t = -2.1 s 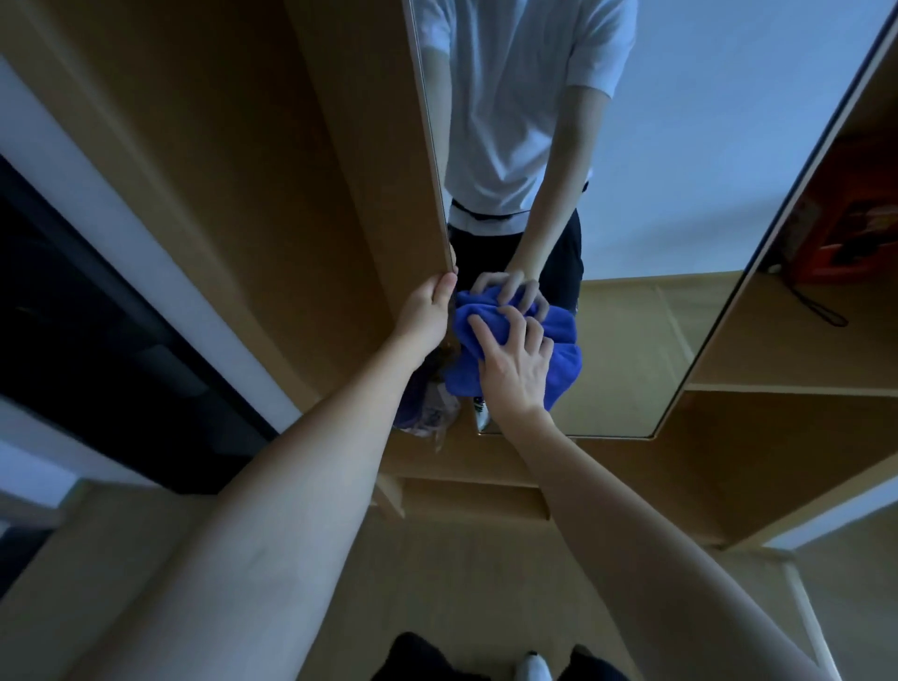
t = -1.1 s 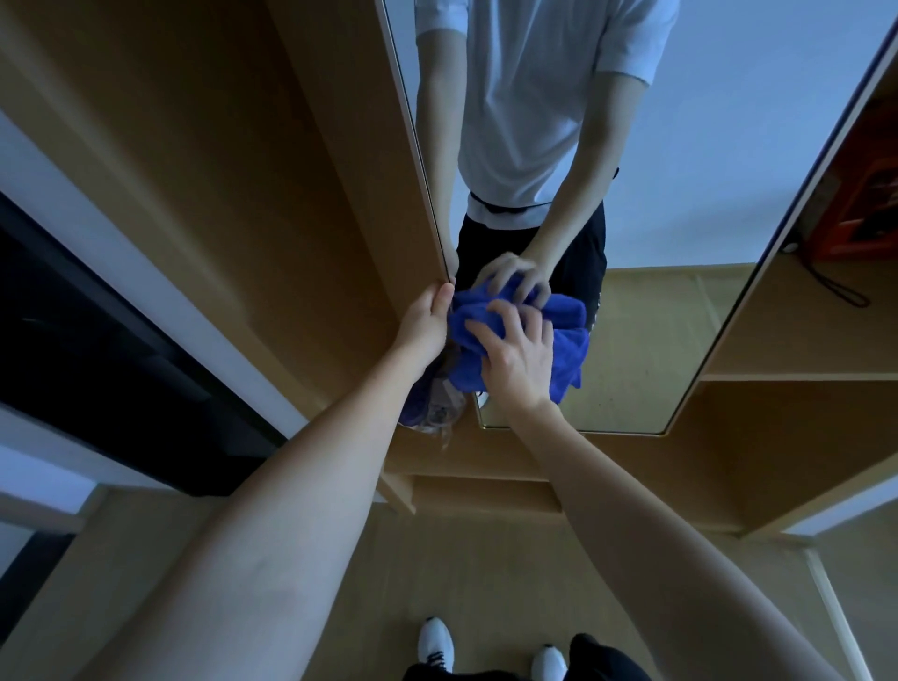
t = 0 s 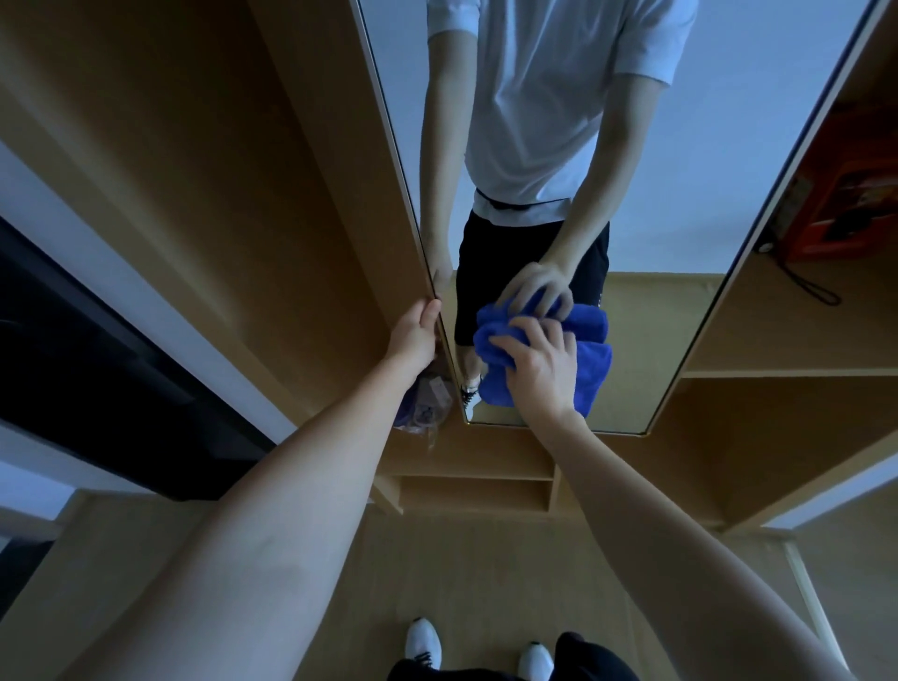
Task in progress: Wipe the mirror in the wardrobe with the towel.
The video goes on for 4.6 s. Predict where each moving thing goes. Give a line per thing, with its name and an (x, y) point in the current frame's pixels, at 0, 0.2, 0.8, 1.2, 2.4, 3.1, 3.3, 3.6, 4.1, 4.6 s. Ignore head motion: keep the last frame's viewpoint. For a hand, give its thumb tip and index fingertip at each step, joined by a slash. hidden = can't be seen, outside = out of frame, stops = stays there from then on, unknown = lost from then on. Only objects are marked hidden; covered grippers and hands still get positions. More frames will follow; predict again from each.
blue towel: (544, 365) (567, 391) (573, 351) (582, 384) (637, 368) (646, 411) (657, 388) (638, 383) (647, 363) (651, 350)
left hand: (436, 296)/(436, 297) (435, 298)/(431, 293) (435, 300)/(444, 321) (439, 325)/(442, 342) (509, 370)/(508, 380) (540, 374)/(534, 379) (549, 367)/(540, 373) (553, 370)/(548, 375) (554, 364)/(548, 367) (560, 365)/(558, 364)
right hand: (518, 354)/(503, 338) (541, 372)/(527, 350) (562, 325)/(548, 306) (562, 358)/(549, 334) (636, 342)/(623, 314) (648, 390)/(630, 362) (663, 362)/(655, 334) (665, 364)/(676, 332) (684, 343)/(699, 311) (688, 327)/(705, 296)

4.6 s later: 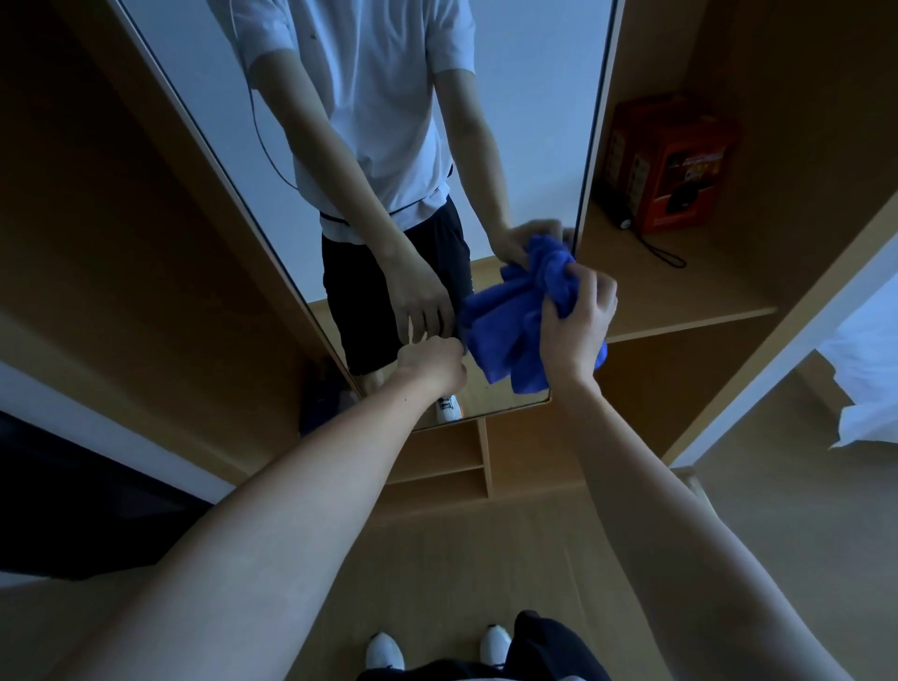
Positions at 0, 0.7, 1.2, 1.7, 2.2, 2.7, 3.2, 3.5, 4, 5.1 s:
blue towel: (528, 330) (537, 404) (530, 392) (517, 377) (489, 394) (452, 389) (431, 396) (361, 395) (359, 400) (356, 434)
left hand: (453, 357)/(454, 357) (449, 366)/(445, 371) (434, 372)/(427, 381) (407, 374)/(406, 385) (369, 388)/(367, 402) (334, 377)/(330, 356) (341, 353)/(336, 357) (343, 359)/(343, 363) (344, 360)/(340, 366) (347, 357)/(346, 361)
right hand: (556, 304)/(564, 275) (545, 371)/(537, 345) (516, 370)/(503, 346) (490, 363)/(478, 347) (461, 387)/(444, 367) (422, 391)/(407, 375) (395, 399)/(381, 386) (379, 371)/(398, 354) (373, 387)/(393, 386) (372, 403)/(381, 402)

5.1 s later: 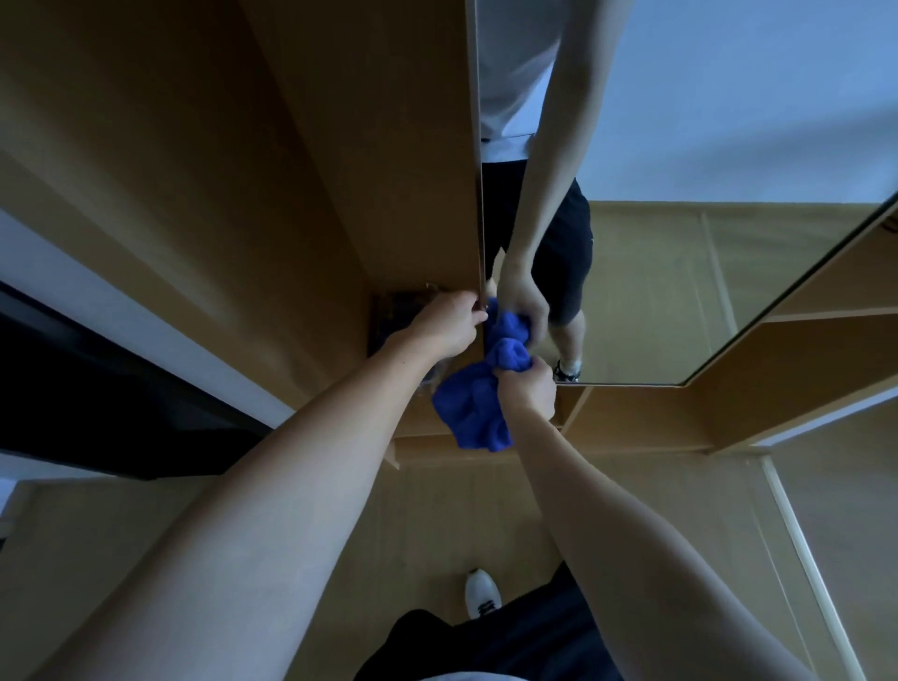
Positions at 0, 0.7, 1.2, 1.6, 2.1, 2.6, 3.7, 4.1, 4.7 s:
blue towel: (480, 396) (489, 374) (508, 382) (536, 375) (555, 369) (577, 366) (644, 377) (678, 363) (698, 354)
left hand: (482, 308)/(474, 310) (490, 320)/(480, 325) (490, 328)/(480, 335) (483, 328)/(478, 334) (478, 327)/(475, 332) (478, 341)/(474, 350) (577, 356)/(569, 361) (576, 351)/(572, 359) (589, 361)/(585, 370)
right hand: (501, 362)/(509, 362) (511, 342)/(518, 347) (537, 344)/(544, 352) (563, 340)/(571, 345) (584, 332)/(594, 342) (606, 330)/(618, 333) (671, 340)/(677, 343) (714, 333)/(749, 334) (736, 330)/(764, 322)

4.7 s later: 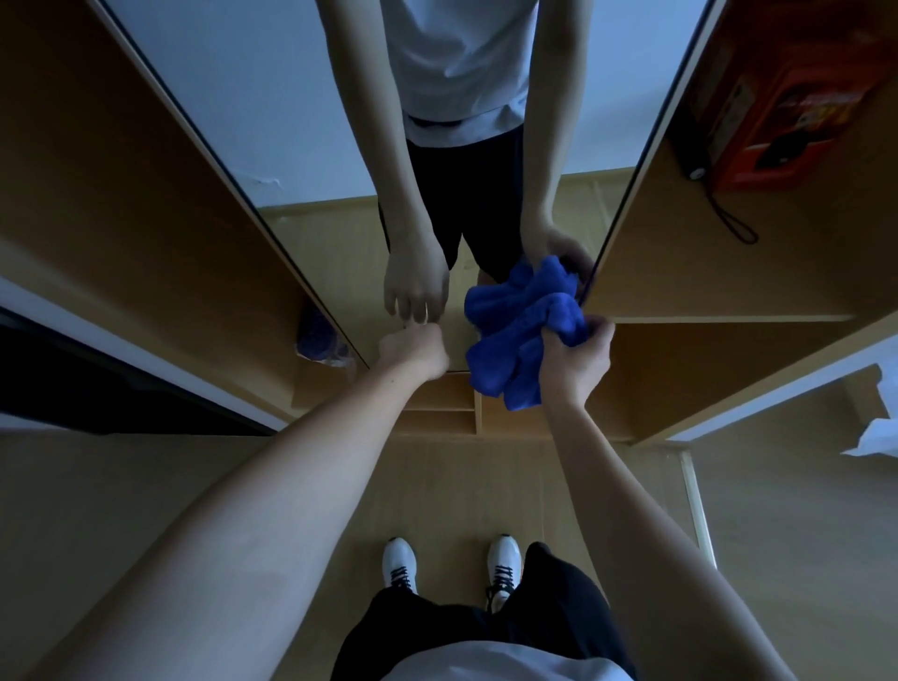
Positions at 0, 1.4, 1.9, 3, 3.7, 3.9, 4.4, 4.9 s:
blue towel: (519, 348) (531, 344) (521, 372) (484, 382) (453, 390) (420, 383) (397, 377) (365, 372)
left hand: (431, 349)/(429, 356) (460, 359)/(458, 364) (449, 367)/(447, 368) (424, 374)/(419, 377) (391, 378)/(384, 386) (369, 378)/(365, 380) (355, 342)/(353, 340) (349, 342)/(353, 340)
right hand: (553, 328)/(578, 322) (561, 316)/(584, 317) (539, 347)/(560, 344) (503, 364)/(517, 362) (462, 369)/(480, 371) (436, 364)/(454, 366) (412, 362)/(431, 362) (383, 365)/(390, 359)

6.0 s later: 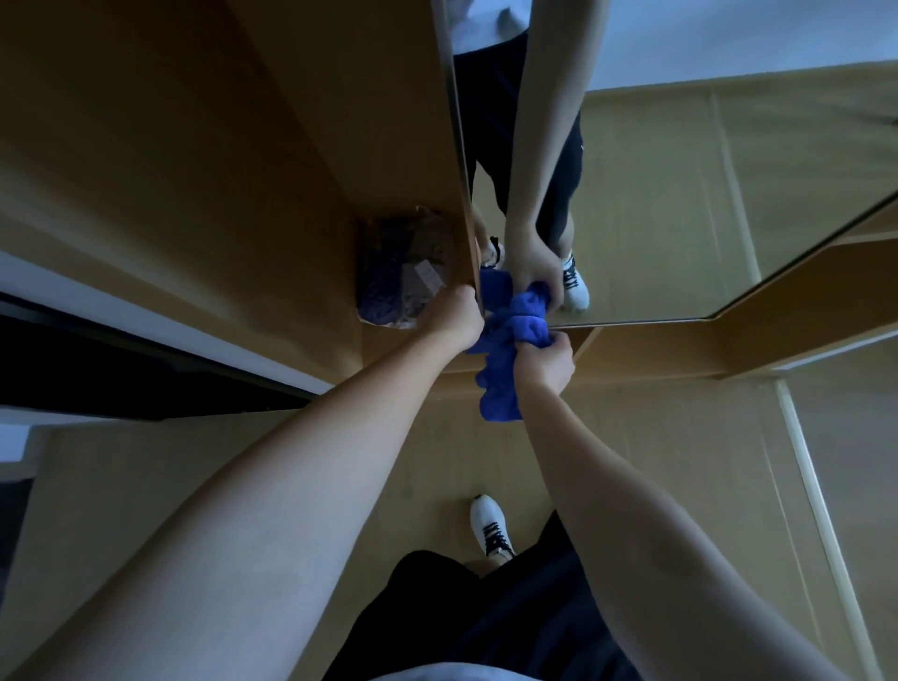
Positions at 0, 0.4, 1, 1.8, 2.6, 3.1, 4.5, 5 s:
blue towel: (508, 361) (520, 355) (569, 356) (623, 347) (674, 350) (699, 340) (698, 343) (652, 355)
left hand: (469, 301)/(466, 303) (475, 307)/(468, 306) (512, 329)/(510, 334) (567, 328)/(560, 332) (610, 325)/(604, 330) (625, 319)/(618, 326) (644, 324)/(637, 330) (583, 345)/(572, 348)
right hand: (527, 336)/(535, 335) (545, 332)/(551, 328) (594, 331)/(595, 328) (647, 316)/(653, 313) (698, 315)/(701, 310) (728, 309)/(729, 304) (732, 313)/(737, 308) (685, 320)/(678, 321)

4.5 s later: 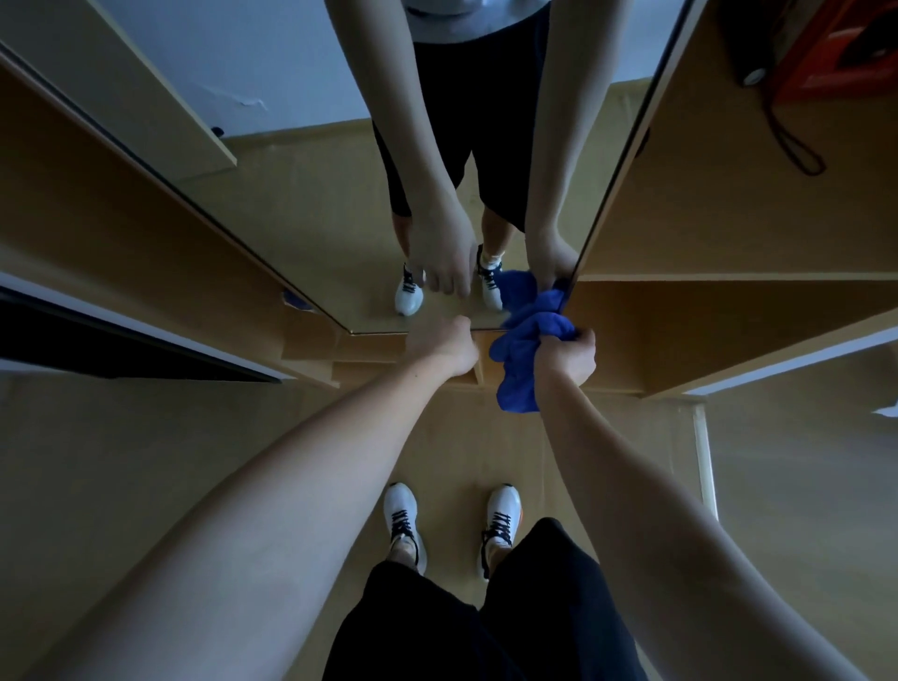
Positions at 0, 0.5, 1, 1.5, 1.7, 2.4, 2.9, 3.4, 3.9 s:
blue towel: (525, 358) (484, 365) (410, 363) (336, 352) (320, 343) (226, 316) (124, 294) outside outside
left hand: (463, 335)/(461, 340) (408, 348)/(405, 350) (329, 353)/(329, 354) (295, 326)/(302, 315) (279, 307)/(286, 302) (165, 235)/(185, 228) outside outside unknown
right hand: (555, 334)/(564, 330) (513, 336)/(511, 336) (431, 337)/(435, 338) (356, 329)/(362, 327) (336, 317)/(345, 314) (217, 270)/(241, 259) (71, 170)/(122, 202) outside unknown

